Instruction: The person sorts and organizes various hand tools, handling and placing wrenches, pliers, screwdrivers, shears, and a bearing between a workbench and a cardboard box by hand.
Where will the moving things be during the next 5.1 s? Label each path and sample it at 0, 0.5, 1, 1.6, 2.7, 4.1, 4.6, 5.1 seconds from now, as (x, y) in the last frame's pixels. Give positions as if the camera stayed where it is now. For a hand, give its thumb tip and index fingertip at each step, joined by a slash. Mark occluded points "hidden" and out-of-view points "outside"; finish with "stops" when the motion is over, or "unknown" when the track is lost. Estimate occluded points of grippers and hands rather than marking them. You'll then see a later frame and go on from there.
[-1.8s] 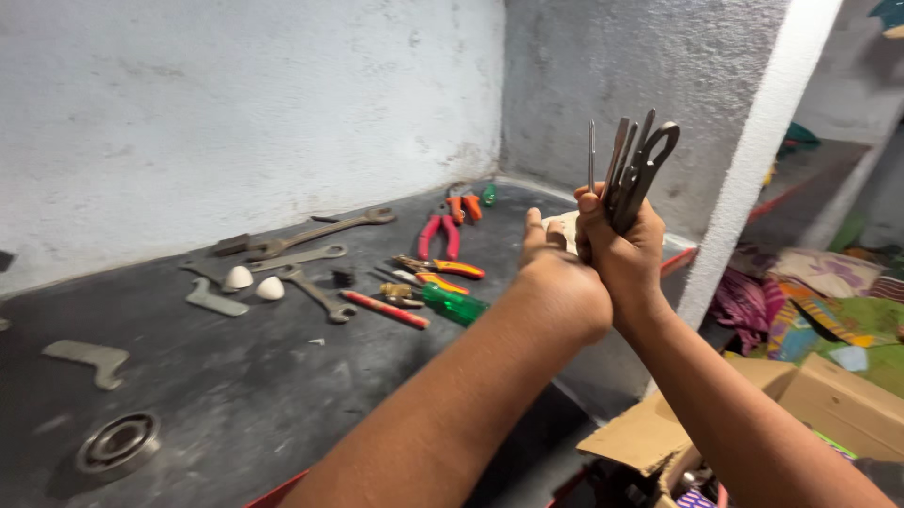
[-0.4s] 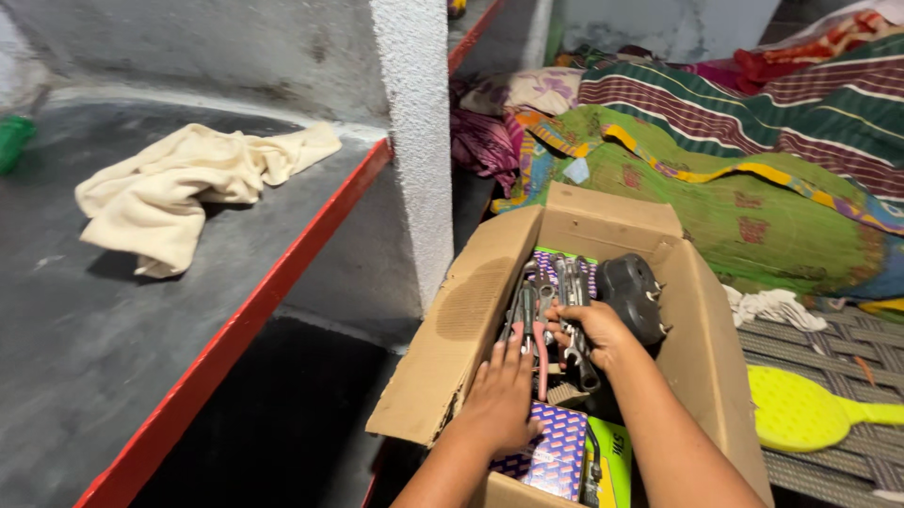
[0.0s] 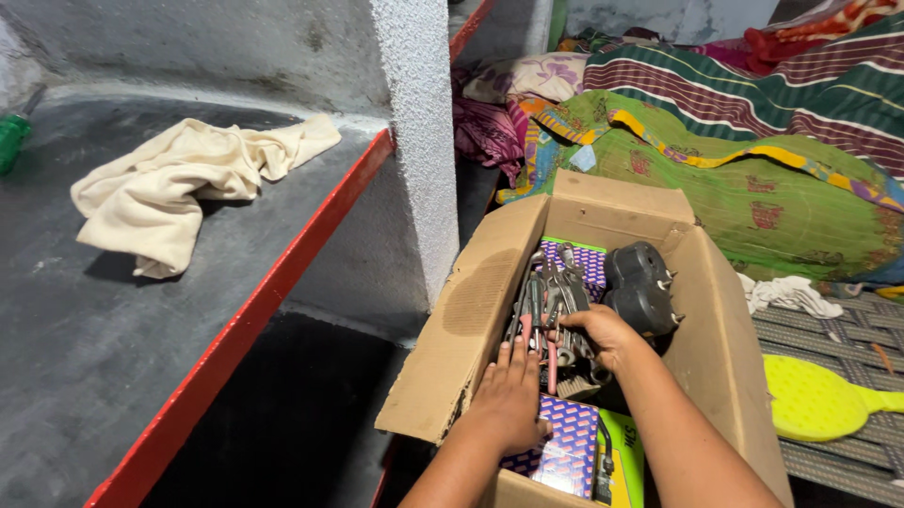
bunch of metal wrenches and tools: (572, 313) (577, 315) (578, 319) (576, 315) outside hidden hidden hidden
left hand: (549, 430)/(529, 350) (556, 427)/(537, 349) (558, 413)/(541, 339) (562, 386)/(564, 335) outside/(304, 405) outside outside outside
right hand: (562, 318)/(550, 313) (577, 306)/(569, 303) (593, 294)/(592, 286) (584, 294)/(583, 281) (364, 352)/(330, 374) outside outside outside

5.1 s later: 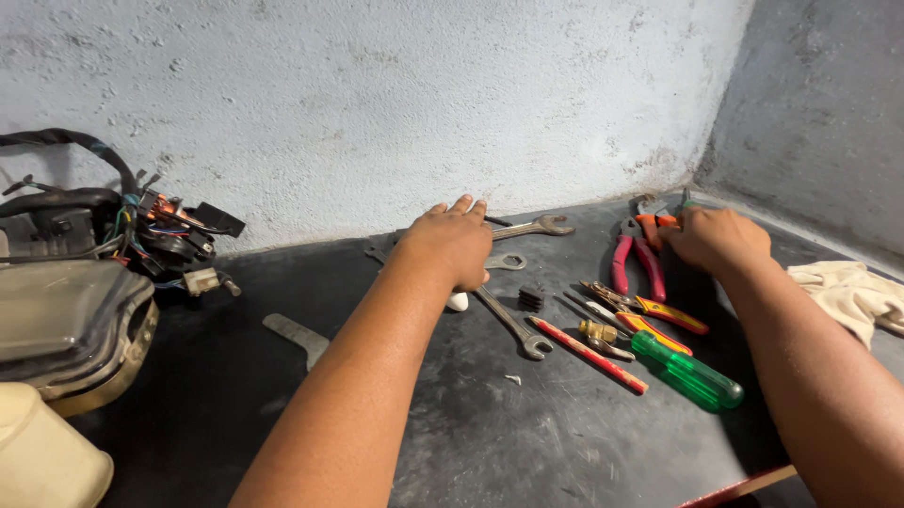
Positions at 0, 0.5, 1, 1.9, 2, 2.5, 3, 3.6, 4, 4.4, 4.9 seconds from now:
orange-handled shears: (651, 222) (663, 234) (656, 214) (559, 171) (558, 176) (559, 189) (545, 194) (570, 175) (565, 182) (574, 173) (594, 157)
left hand: (479, 279)/(481, 231) (479, 278)/(477, 242) (490, 269)/(487, 220) (558, 162)/(543, 168) (559, 166)/(539, 175) (585, 174)/(533, 170) (546, 136)/(518, 186) (561, 239)/(537, 201) (540, 245)/(525, 210) (556, 227)/(534, 205) (504, 206)/(501, 205)
right hand: (660, 230)/(686, 226) (668, 241)/(694, 260) (671, 215)/(675, 231) (556, 239)/(573, 214) (551, 241)/(569, 218) (539, 266)/(562, 226) (538, 267)/(559, 237) (550, 250)/(561, 203) (547, 258)/(560, 207) (559, 244)/(577, 208) (570, 227)/(589, 183)

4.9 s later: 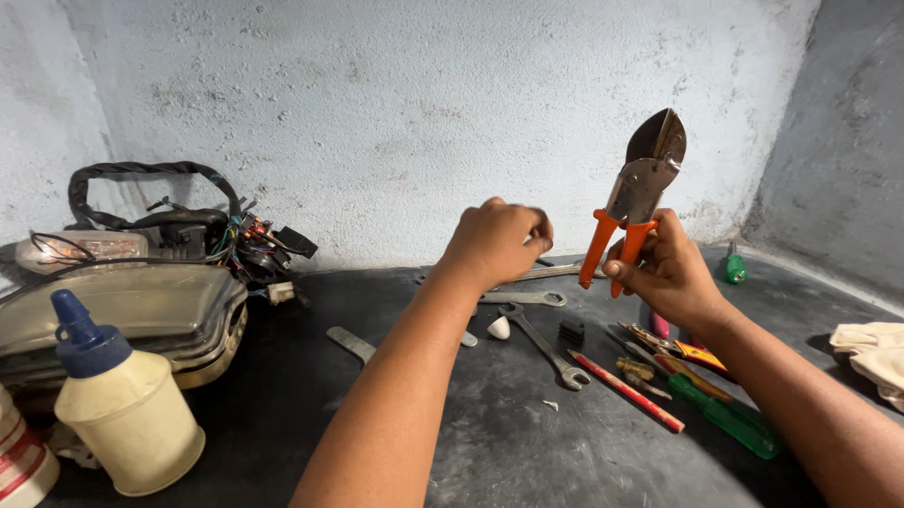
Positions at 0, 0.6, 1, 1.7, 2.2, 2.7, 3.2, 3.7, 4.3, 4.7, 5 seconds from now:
orange-handled shears: (634, 203) (648, 200) (639, 205) (645, 223) (651, 218) (677, 187) (755, 215) outside outside outside outside
left hand: (549, 242)/(545, 241) (608, 282)/(593, 233) (603, 287)/(583, 235) (625, 280)/(613, 248) (617, 288)/(619, 260) (645, 235)/(636, 226) (702, 259)/(689, 273) outside outside outside outside
right hand: (609, 265)/(628, 226) (622, 255)/(642, 233) (617, 261)/(630, 227) (641, 257)/(600, 256) (640, 263)/(602, 239) (672, 228)/(672, 230) (756, 261)/(740, 247) outside outside outside outside

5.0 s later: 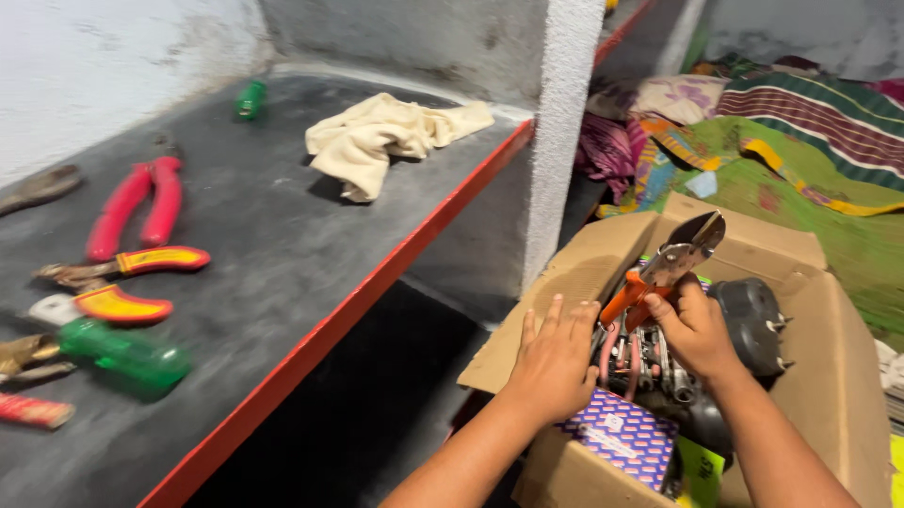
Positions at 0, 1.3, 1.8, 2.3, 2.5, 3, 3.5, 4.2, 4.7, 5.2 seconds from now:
orange-handled shears: (660, 274) (627, 341) (627, 341) hidden hidden hidden hidden hidden hidden hidden
long green-handled screwdriver: (99, 347) (99, 347) (99, 347) (99, 347) (99, 347) (99, 347) (99, 347) outside outside outside
left hand: (591, 371)/(589, 302) (587, 388)/(589, 320) (594, 411)/(587, 294) (520, 372)/(541, 273) (360, 430)/(388, 328) unknown
right hand: (651, 299)/(657, 291) (646, 301)/(650, 311) (637, 322)/(644, 320) (552, 293)/(557, 300) (419, 284)/(430, 280) outside (2, 437)/(4, 383) outside outside outside

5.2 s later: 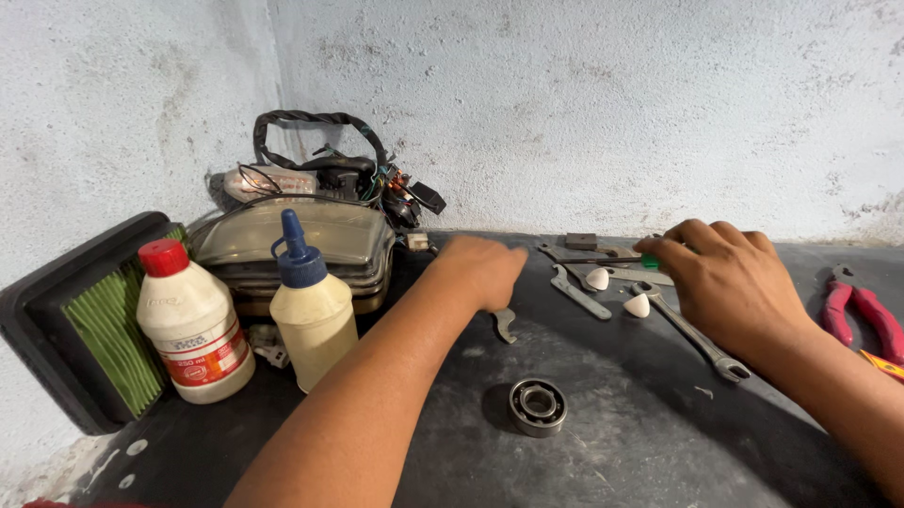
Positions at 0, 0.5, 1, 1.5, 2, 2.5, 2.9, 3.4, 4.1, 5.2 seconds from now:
long green-handled screwdriver: (648, 260) (641, 249) (654, 246) (698, 213) (669, 235) (626, 266) (620, 268) (622, 262) (628, 258) (654, 239)
wide flat hook spanner: (503, 320) (503, 320) (503, 320) (505, 318) (569, 269) (546, 228) (556, 264) hidden hidden hidden
slim flat hook spanner: (579, 295) (579, 295) (579, 295) (579, 295) (579, 295) (579, 295) (579, 295) (555, 318) (570, 306) hidden
left hand: (490, 297)/(499, 282) (541, 231)/(550, 237) (568, 215)/(563, 227) (486, 318)/(503, 298) (555, 286)/(543, 272) (532, 237)/(526, 217) (535, 282)/(525, 240) (544, 292)/(534, 250) (573, 319)/(554, 268) (538, 285)/(549, 264)
right hand: (686, 267)/(643, 242) (657, 260)/(664, 225) (657, 264)/(665, 238) (684, 236)/(702, 227) (653, 255)/(663, 262) (614, 285)/(614, 289) (613, 289)/(614, 290) (611, 283)/(608, 285) (614, 280)/(606, 277) (650, 259)/(645, 265)

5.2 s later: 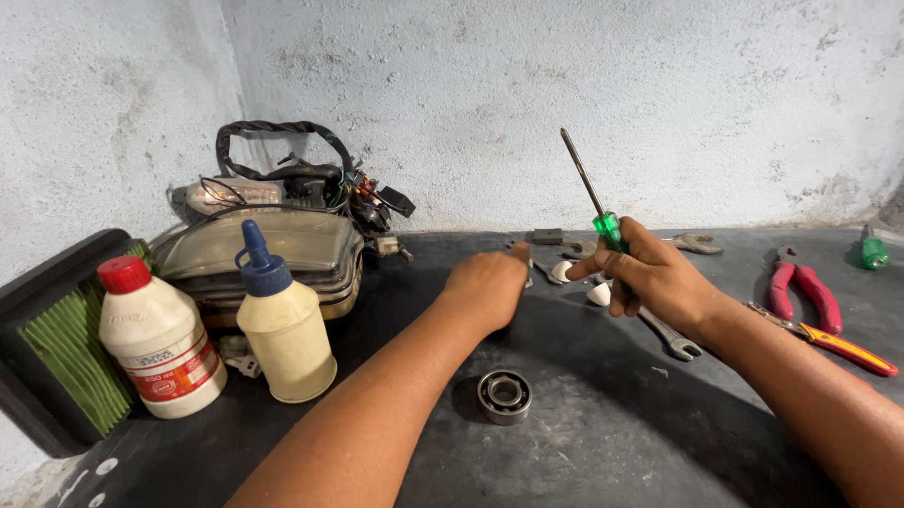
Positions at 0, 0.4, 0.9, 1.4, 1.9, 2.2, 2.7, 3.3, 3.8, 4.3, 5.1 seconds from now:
long green-handled screwdriver: (607, 229) (617, 229) (599, 232) (602, 238) (639, 218) (689, 226) (813, 262) outside outside outside outside
wide flat hook spanner: hidden hidden (560, 232) (557, 223) (595, 216) (638, 218) (747, 247) outside outside outside hidden
slim flat hook spanner: hidden hidden (576, 262) (583, 221) (611, 205) (661, 205) (783, 236) outside outside outside hidden
left hand: (504, 280)/(513, 258) (499, 283)/(509, 273) (570, 249)/(563, 230) (577, 230)/(561, 222) (563, 218)/(555, 186) (581, 263)/(615, 213) (640, 272)/(699, 250) outside outside outside outside
right hand: (604, 247)/(601, 254) (619, 244)/(605, 250) (596, 250)/(579, 246) (577, 267)/(580, 263) (615, 245)/(622, 242) (656, 245)/(668, 256) (772, 283)/(780, 289) outside outside outside outside

